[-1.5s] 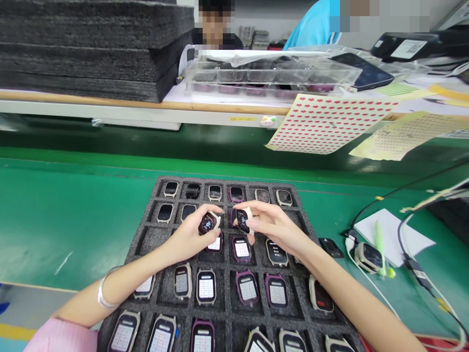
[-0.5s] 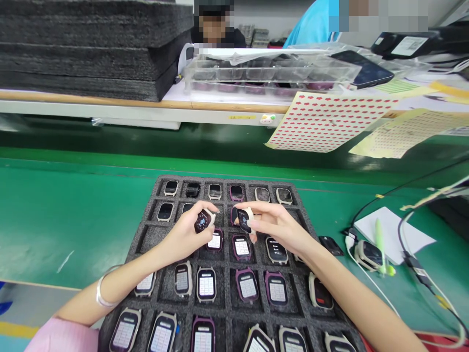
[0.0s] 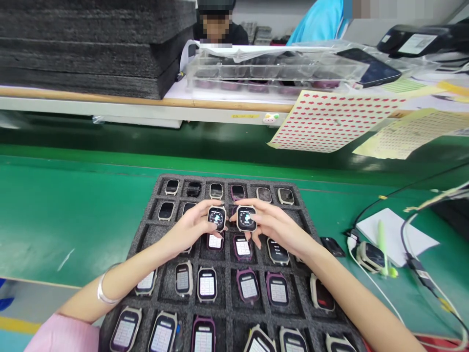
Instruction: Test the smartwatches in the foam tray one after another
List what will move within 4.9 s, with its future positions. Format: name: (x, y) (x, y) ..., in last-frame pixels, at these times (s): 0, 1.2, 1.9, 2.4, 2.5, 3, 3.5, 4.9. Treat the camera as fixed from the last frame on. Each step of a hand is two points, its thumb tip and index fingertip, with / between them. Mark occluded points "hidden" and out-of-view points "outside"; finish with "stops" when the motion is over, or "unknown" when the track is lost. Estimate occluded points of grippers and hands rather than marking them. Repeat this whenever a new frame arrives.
beige smartwatch: (216, 218) (209, 220) (210, 222) (209, 222) (209, 223) (207, 222) (206, 220) (218, 221)
left hand: (218, 225)/(225, 203) (218, 228)/(223, 210) (217, 232)/(225, 213) (215, 229)/(224, 213) (215, 229)/(223, 214) (214, 227)/(222, 212) (212, 225)/(220, 208) (218, 227)/(226, 207)
right hand: (249, 214)/(236, 203) (247, 225)/(237, 205) (247, 229)/(233, 207) (248, 228)/(235, 209) (248, 228)/(234, 209) (246, 228)/(234, 210) (247, 227)/(235, 209) (245, 222)/(235, 204)

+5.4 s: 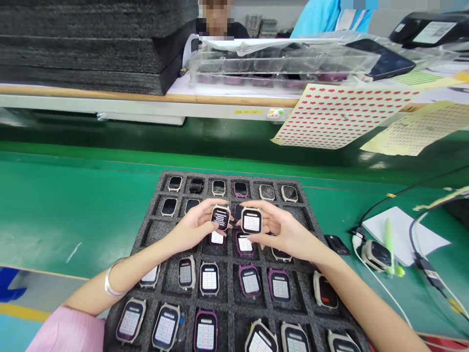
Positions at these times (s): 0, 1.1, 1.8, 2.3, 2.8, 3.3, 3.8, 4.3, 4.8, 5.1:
beige smartwatch: (221, 218) (217, 220) (152, 230) (148, 236) (143, 242) stops
beige smartwatch: (251, 221) (293, 230) stops
beige smartwatch: hidden (267, 215) (287, 199) (273, 175) (289, 179) (249, 208) (243, 214) stops
beige smartwatch: (169, 206) (169, 206) (169, 206) (167, 212) (163, 218) (197, 197) (199, 207) (202, 213) (199, 213) (198, 212)
dark grey foam tray: (231, 258) (231, 258) (231, 258) (229, 258) (228, 275) stops
left hand: (222, 224)/(228, 204) (227, 220)/(227, 206) (167, 232)/(167, 212) (178, 204)/(177, 205) (175, 216)/(172, 209) (201, 183)/(208, 181) (210, 212)/(213, 193) (209, 219)/(215, 200) stops
right hand: (250, 237)/(242, 206) (277, 220)/(269, 212) (282, 197)/(286, 195) (265, 172)/(266, 172) (283, 171)/(281, 169) (253, 205)/(241, 188) (251, 213)/(235, 195) (246, 214)/(235, 196) (246, 217)/(234, 198) (246, 218)/(233, 198)

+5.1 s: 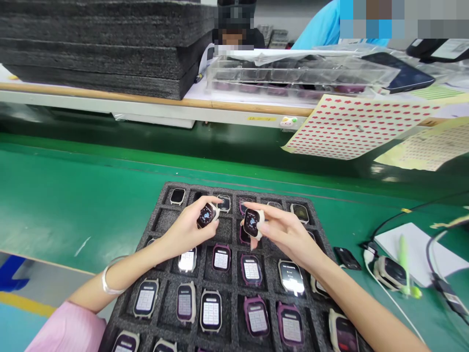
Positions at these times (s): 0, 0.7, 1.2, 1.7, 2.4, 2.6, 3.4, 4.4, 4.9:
beige smartwatch: (254, 223) (254, 221) (251, 223) (250, 219) (249, 225) (250, 224) (281, 239) hidden hidden
beige smartwatch: (207, 215) (206, 213) (204, 211) (215, 215) (218, 218) (218, 217) (217, 220) (170, 220) (170, 220)
purple smartwatch: (244, 235) (244, 235) (244, 235) hidden hidden hidden (246, 235) (241, 221) (250, 221)
left hand: (215, 220)/(222, 203) (213, 218)/(220, 201) (214, 216)/(217, 194) (219, 221)/(223, 201) (220, 224)/(226, 205) (221, 225)/(226, 202) (227, 219)/(226, 208) (200, 222)/(196, 223) (224, 204)/(220, 204)
right hand: (256, 225)/(243, 204) (256, 222)/(243, 202) (256, 223)/(241, 202) (252, 218)/(241, 198) (246, 228)/(240, 202) (249, 240)/(243, 202) (263, 245)/(252, 229) (246, 222)/(234, 198) (254, 222)/(239, 202)

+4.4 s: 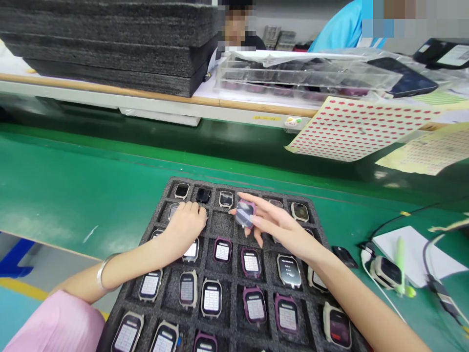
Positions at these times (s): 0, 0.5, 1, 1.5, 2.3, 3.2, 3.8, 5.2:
purple smartwatch: (245, 213) (254, 213) (254, 215) (251, 215) (253, 220) (253, 218) (252, 213) (248, 222)
left hand: (204, 215)/(199, 217) (228, 198)/(225, 198) (230, 212)/(231, 198) (229, 217)/(234, 198) (226, 218)/(233, 201) (224, 217)/(232, 195) (229, 215)/(232, 193) (233, 211)/(234, 198)
right hand: (250, 215)/(238, 193) (257, 215)/(243, 196) (258, 214)/(243, 196) (254, 218)/(242, 199) (253, 224)/(241, 205) (253, 221)/(242, 204) (254, 216)/(243, 198) (248, 232)/(240, 211)

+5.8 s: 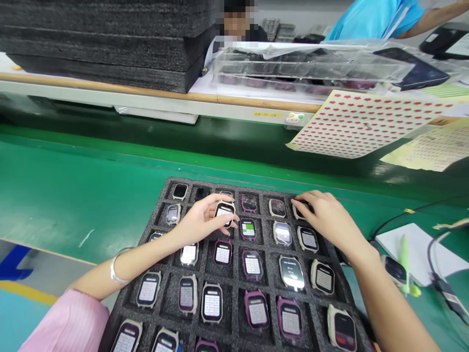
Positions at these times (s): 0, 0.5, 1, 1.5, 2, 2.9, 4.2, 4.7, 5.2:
beige smartwatch: (225, 214) (220, 229) stops
beige smartwatch: (301, 209) (308, 211) (295, 211) (253, 217) (252, 221) (255, 220) (257, 219) (252, 217) (252, 221)
beige smartwatch: (180, 191) (180, 189) (180, 188) (220, 202) (218, 209) (214, 215) (211, 213) (219, 209) (224, 214)
left hand: (235, 219)/(233, 200) (211, 210)/(201, 197) (189, 182)/(185, 188) (230, 195)/(230, 189) (229, 218)/(230, 194) (224, 220)/(230, 199) (219, 218)/(228, 198) (225, 219)/(229, 195) (226, 219)/(234, 198)
right hand: (291, 201)/(289, 201) (303, 208)/(305, 207) (283, 198)/(278, 194) (260, 211)/(245, 199) (259, 216)/(242, 201) (259, 218)/(245, 202) (261, 219)/(247, 201) (256, 214)/(245, 202) (253, 219)/(243, 202)

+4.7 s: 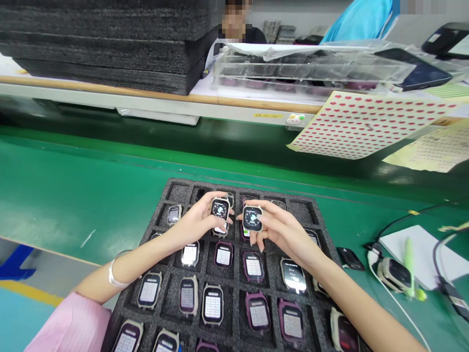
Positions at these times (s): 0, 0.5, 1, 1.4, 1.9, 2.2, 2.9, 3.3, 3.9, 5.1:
beige smartwatch: (253, 218) (252, 222) (252, 221) (305, 212) (306, 212) (307, 212) stops
beige smartwatch: (220, 210) (224, 215) (221, 213) (217, 210) (217, 221) (220, 215) (222, 207) (223, 221) (220, 220) (217, 218)
beige smartwatch: (278, 205) (278, 205) (278, 205) (278, 205) (284, 210) (283, 207) (263, 214) (273, 221) (271, 224) (269, 221)
left hand: (226, 220)/(229, 196) (227, 220)/(235, 199) (228, 224)/(232, 200) (227, 218)/(228, 198) (222, 227)/(230, 212) (227, 222)/(231, 202) (231, 215)/(234, 194) (230, 228)/(237, 211) (227, 226)/(234, 210) (223, 225)/(232, 209)
right hand: (257, 214)/(246, 203) (254, 220)/(244, 203) (249, 234)/(245, 201) (303, 217)/(301, 201) (280, 207)/(274, 203) (272, 204)/(275, 204) (259, 213)/(246, 197) (264, 216)/(247, 201) (261, 225)/(246, 207) (259, 224)/(245, 207)

